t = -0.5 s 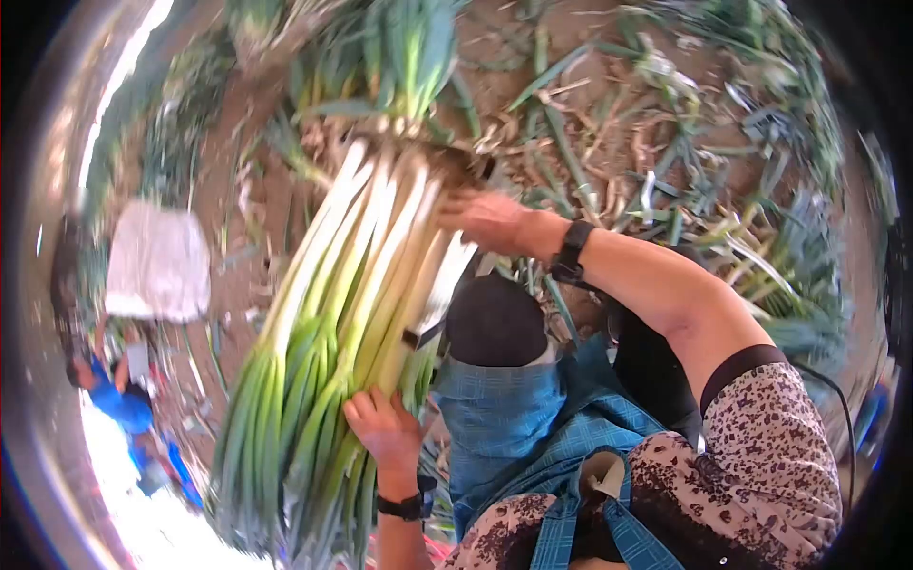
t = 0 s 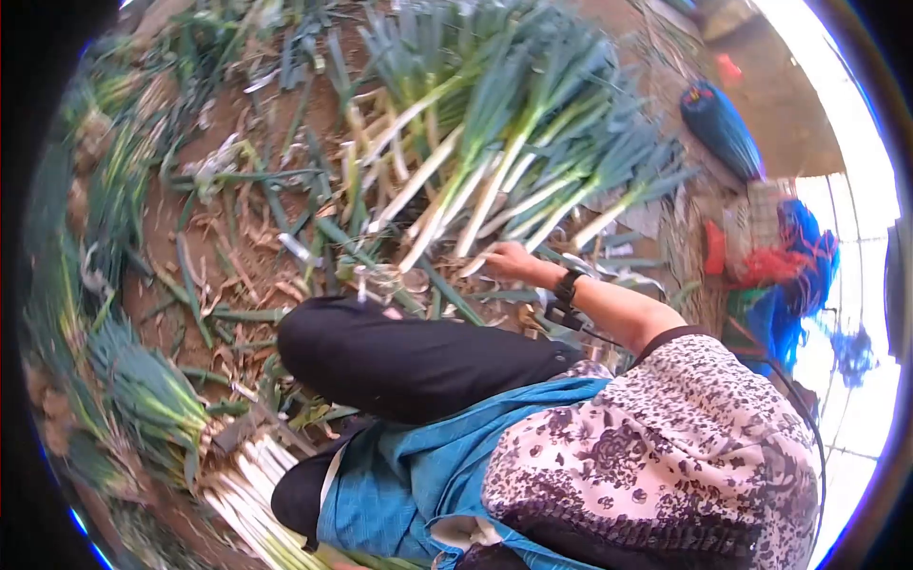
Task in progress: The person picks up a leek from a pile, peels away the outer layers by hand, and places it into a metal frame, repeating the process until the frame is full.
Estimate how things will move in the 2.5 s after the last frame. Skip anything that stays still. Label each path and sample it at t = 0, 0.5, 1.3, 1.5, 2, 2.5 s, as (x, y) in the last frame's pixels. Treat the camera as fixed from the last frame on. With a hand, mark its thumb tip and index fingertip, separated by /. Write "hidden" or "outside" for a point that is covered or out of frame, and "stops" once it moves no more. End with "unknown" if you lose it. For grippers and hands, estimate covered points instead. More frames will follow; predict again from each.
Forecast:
leek with white stalk and green leaves: (585, 191) (585, 191) (604, 194) (612, 205) (599, 179) (558, 192)
left hand: (327, 556)/(315, 561) (331, 411)/(319, 398) (353, 429)/(342, 416) (350, 434)/(340, 421) (316, 400)/(305, 382) (464, 272)/(455, 254)
right hand: (492, 266)/(490, 265) (573, 256)/(574, 257) (564, 228)/(564, 232) (569, 241)/(568, 244) (549, 206)/(550, 212) (515, 206)/(499, 220)

